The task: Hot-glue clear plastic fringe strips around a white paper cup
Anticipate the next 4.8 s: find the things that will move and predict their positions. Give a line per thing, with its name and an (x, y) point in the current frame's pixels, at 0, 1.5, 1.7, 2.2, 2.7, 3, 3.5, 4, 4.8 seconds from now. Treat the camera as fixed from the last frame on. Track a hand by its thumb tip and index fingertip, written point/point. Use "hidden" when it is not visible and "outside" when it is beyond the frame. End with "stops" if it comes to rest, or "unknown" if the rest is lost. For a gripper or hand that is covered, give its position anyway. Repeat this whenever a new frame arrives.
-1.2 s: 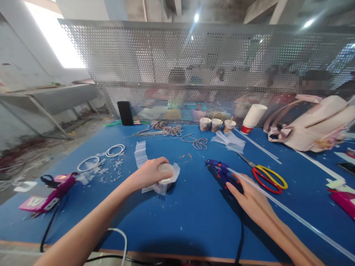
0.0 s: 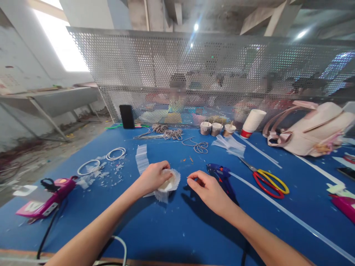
left hand: (169, 174)/(169, 176) (149, 154)/(150, 154) (135, 149)/(138, 149) (123, 148)/(125, 147) (160, 171)/(165, 175) (169, 174)/(175, 176) (169, 174)/(168, 174) (167, 176)/(168, 171) (168, 165)/(172, 166)
right hand: (188, 179)/(188, 184) (192, 171)/(186, 178) (193, 171)/(186, 178) (195, 172)/(188, 175) (193, 180)/(177, 175) (190, 181)/(177, 173) (189, 180)/(178, 173) (190, 180)/(180, 172) (177, 176)/(171, 177)

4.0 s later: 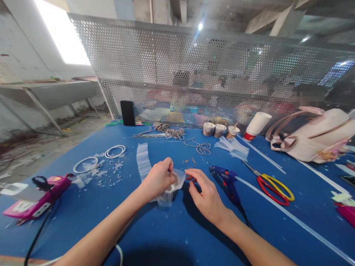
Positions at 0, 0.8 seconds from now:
left hand: (169, 177)/(170, 172) (171, 165)/(175, 167)
right hand: (194, 182)/(184, 174) (181, 178)/(175, 179)

